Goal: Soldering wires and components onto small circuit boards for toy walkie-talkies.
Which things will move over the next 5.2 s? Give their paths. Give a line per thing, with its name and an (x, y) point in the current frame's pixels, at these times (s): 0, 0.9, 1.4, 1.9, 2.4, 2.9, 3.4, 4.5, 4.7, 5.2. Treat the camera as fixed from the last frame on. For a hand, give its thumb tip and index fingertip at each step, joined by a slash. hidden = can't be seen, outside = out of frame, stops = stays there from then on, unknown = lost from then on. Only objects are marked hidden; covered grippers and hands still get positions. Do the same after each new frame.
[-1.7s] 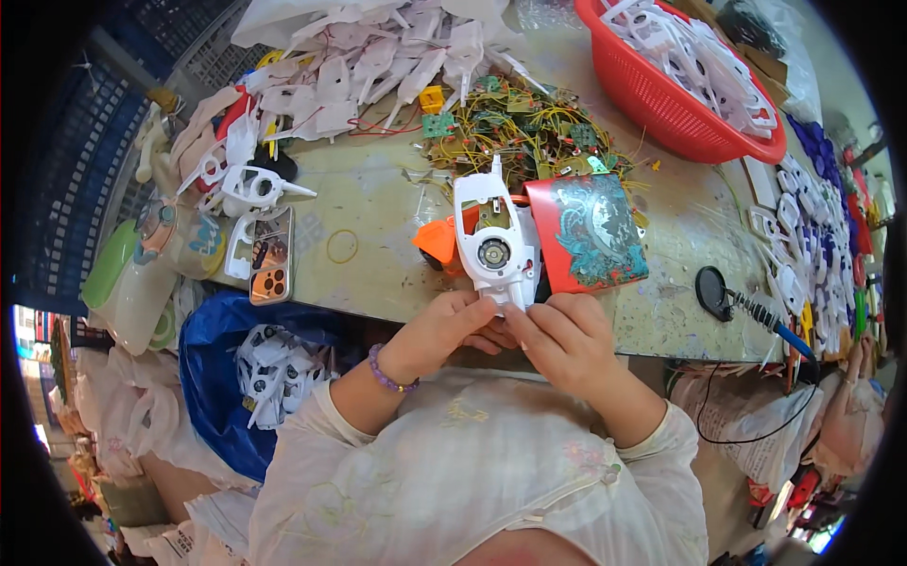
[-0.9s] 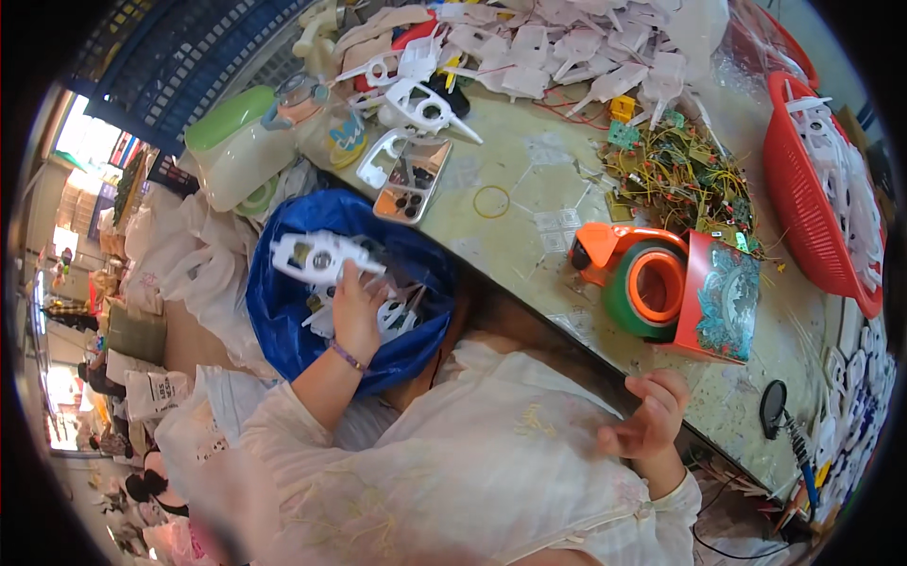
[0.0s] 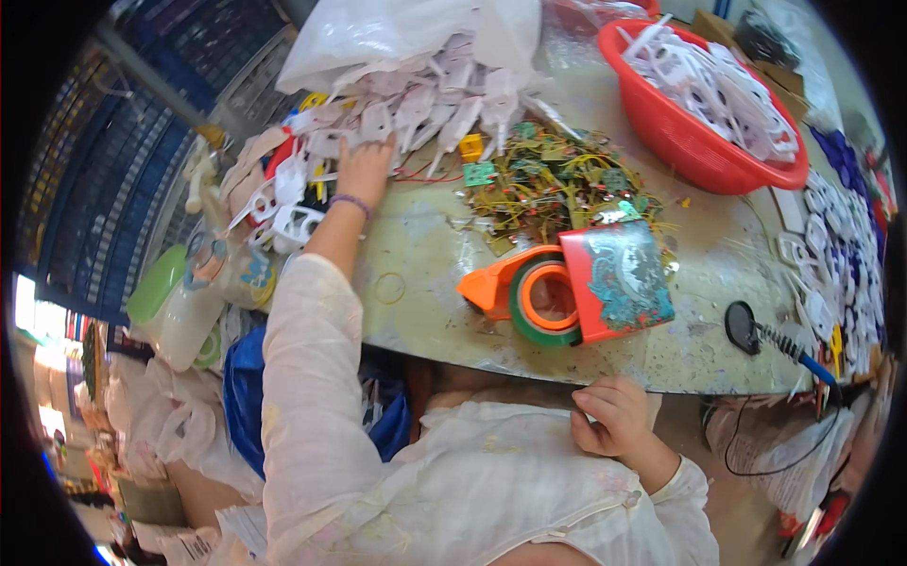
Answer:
white back shell with battery wires: (374, 125) (539, 284) (545, 309) stops
green circuit board with yellow wires: hidden hidden hidden (622, 163) (631, 247) (675, 229) (608, 279) stops
left hand: (372, 168)/(382, 138) (526, 359)/(572, 346) (562, 326)/(589, 255) (605, 191)/(598, 166) (614, 248)/(618, 230) (540, 261)/(512, 258) (564, 275)/(554, 258) (583, 306)/(585, 298) stops
right hand: (569, 413)/(577, 398) (618, 195)/(604, 175) (626, 184)/(633, 155) (643, 160)/(647, 130) (648, 252)/(647, 211) (673, 245)/(689, 227) (620, 282)/(627, 258) (605, 309)/(613, 299) (617, 292)/(629, 270) (668, 298)/(706, 261)

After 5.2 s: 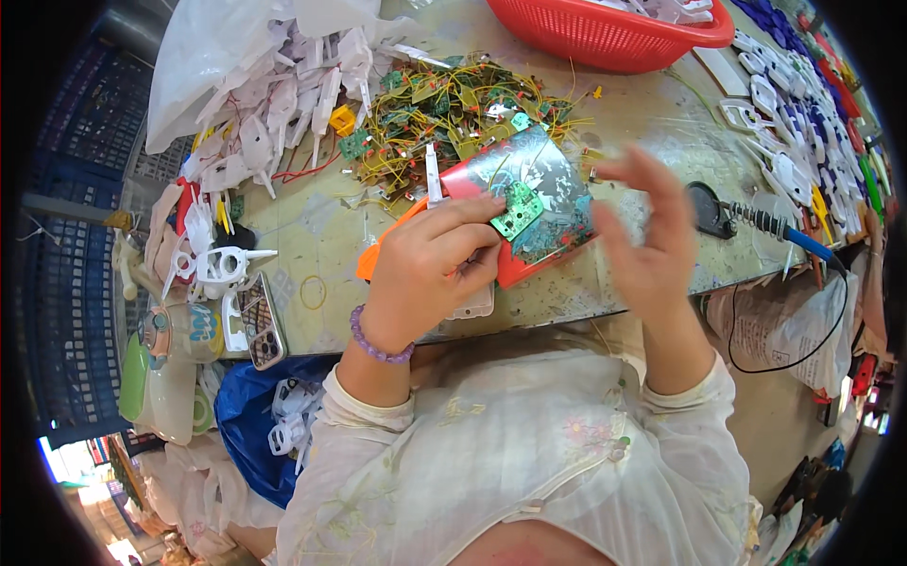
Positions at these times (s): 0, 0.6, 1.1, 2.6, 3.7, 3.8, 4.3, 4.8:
blue-handled soldering iron: (784, 229) (793, 235) (763, 325) (605, 331) (543, 154) stops
left hand: (492, 245)/(490, 236) (492, 244)/(489, 237) (494, 244)/(490, 237) (494, 250)/(491, 238) (446, 277)/(448, 248) (461, 277)/(464, 257) (470, 236)/(460, 220) (484, 237)/(488, 227)
right hand: (595, 205)/(627, 147) (810, 227)/(805, 224) (792, 349)/(792, 339) (605, 385)/(634, 353) (529, 214)/(529, 179) unknown

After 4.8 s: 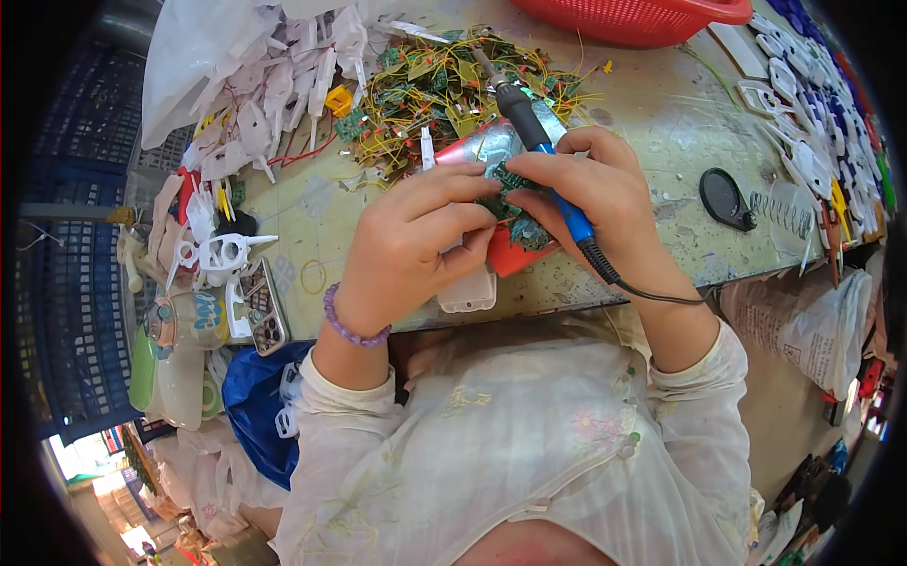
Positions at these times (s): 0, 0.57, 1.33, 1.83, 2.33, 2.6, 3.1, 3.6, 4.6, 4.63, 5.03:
blue-handled soldering iron: (534, 137) (573, 128) (640, 291) (634, 293) (628, 299) (627, 300) (631, 303) (742, 290) (772, 315) stops
left hand: (480, 224)/(483, 213) (479, 238)/(482, 224) (481, 231)/(483, 225) (480, 232)/(484, 225) (486, 237)/(490, 222) (486, 237)/(489, 222) (487, 233)/(490, 223) (484, 236)/(490, 221) (645, 248)/(636, 237) (644, 249)/(635, 239) (638, 252)/(638, 241)
right hand: (525, 196)/(524, 166) (563, 187)/(568, 121) (665, 320)/(665, 290) (655, 320)/(659, 293) (645, 338)/(651, 308) (643, 339)/(650, 309) (650, 343)/(656, 310) (771, 335)/(769, 297) (791, 350)/(790, 324) stops

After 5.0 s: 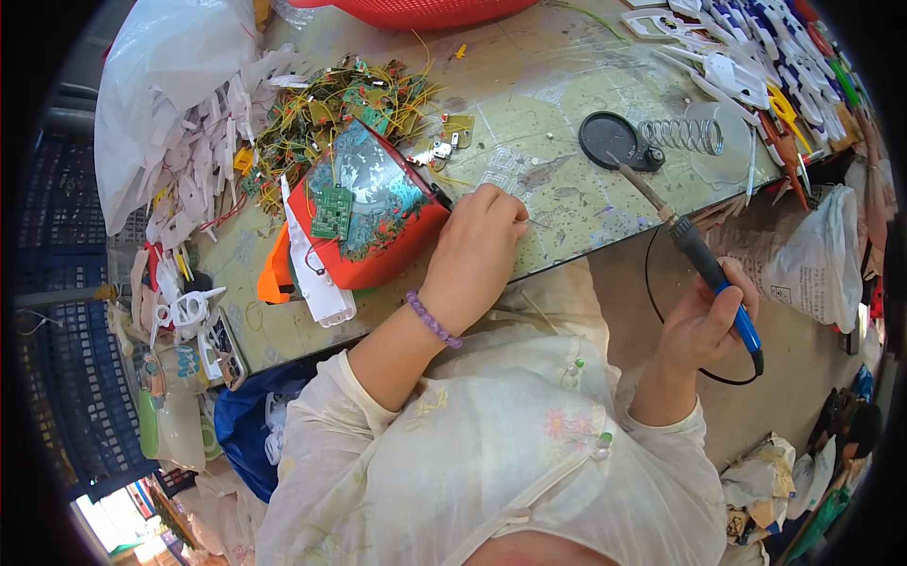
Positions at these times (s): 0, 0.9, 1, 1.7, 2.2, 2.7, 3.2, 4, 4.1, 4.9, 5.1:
blue-handled soldering iron: (701, 258) (645, 255) (584, 277) (544, 300) (567, 298) (631, 234) (291, 275) (291, 264) (290, 267) (472, 233) (803, 219)
short piece of solder wire: (536, 222) (501, 270) (413, 263) (456, 239) (472, 225) hidden hidden hidden hidden hidden hidden
left hand: (521, 229)/(516, 217) (487, 283)/(478, 263) (407, 281)/(370, 264) (450, 253)/(408, 286) (463, 243)/(419, 279) (499, 287)/(513, 259) (343, 251)/(330, 238) (351, 246)/(340, 241) (351, 246)/(340, 241) (350, 244)/(339, 240) (343, 243)/(334, 236)
right hand: (735, 296)/(727, 264) (729, 289)/(715, 259) (709, 302)/(694, 262) (696, 323)/(676, 285) (708, 312)/(688, 279) (730, 236)/(697, 228) (567, 292)/(572, 244) (521, 300)/(533, 258) (519, 305)/(532, 261) (675, 299)/(671, 255) (847, 268)/(829, 260)

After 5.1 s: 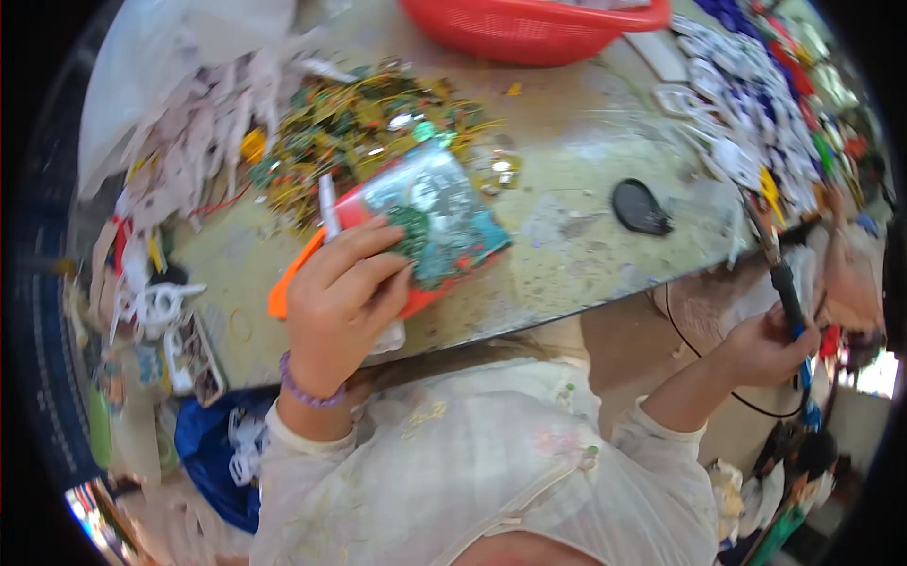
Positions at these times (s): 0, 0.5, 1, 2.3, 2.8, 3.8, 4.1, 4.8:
green circuit board with yellow wires: (405, 231) (405, 233) (406, 229) hidden (305, 294) hidden hidden hidden
blue-handled soldering iron: (787, 293) (807, 278) (737, 231) (728, 228) stops
white front shell with speaker: hidden hidden hidden hidden hidden outside (396, 141) (547, 227)
left hand: (397, 265)/(395, 257) (396, 267)/(383, 238) (430, 248)/(383, 202) (363, 288)/(342, 222) (354, 281)/(334, 220) (311, 265)/(304, 252) (312, 272)/(305, 261) (349, 267)/(343, 256)
right hand: (809, 322)/(795, 316) (836, 277)/(828, 276) (739, 231)/(741, 231) (336, 280)/(287, 239) (337, 322)/(301, 309) outside (428, 222)/(383, 188) (547, 268)/(529, 223)

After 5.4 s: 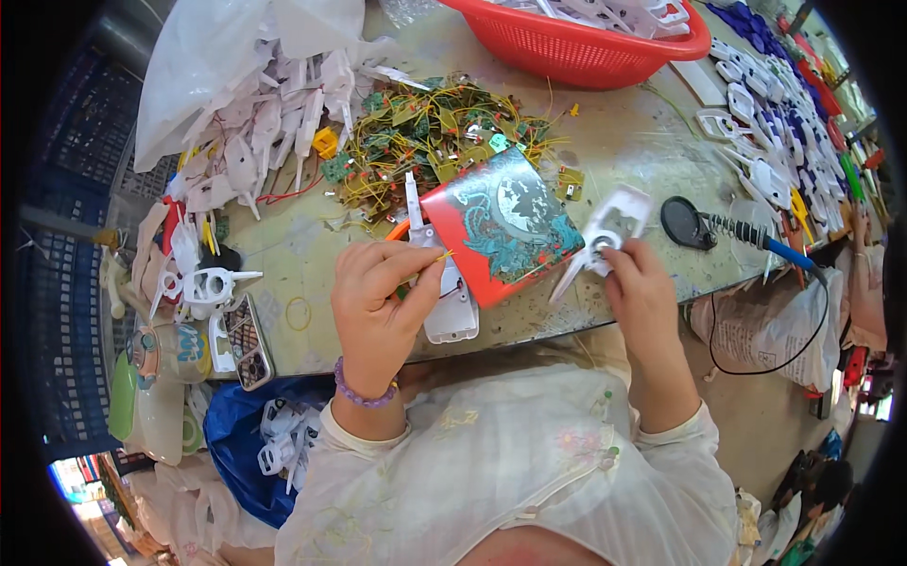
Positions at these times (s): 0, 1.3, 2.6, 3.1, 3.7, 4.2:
blue-handled soldering iron: (764, 241) (772, 244) (654, 332) (651, 328) (713, 321) (681, 288)
white front shell with speaker: (611, 236) (518, 234) stops
left hand: (432, 268)/(432, 254) (511, 273)/(510, 270) (514, 270)/(510, 273) (517, 280)/(514, 268) (514, 267)/(511, 272) (488, 279)/(497, 266)
right hand: (622, 276)/(616, 254) (794, 246)/(793, 241) (722, 405)/(720, 352) (724, 404)/(721, 353) (781, 390)/(769, 353) (729, 368)/(729, 323)

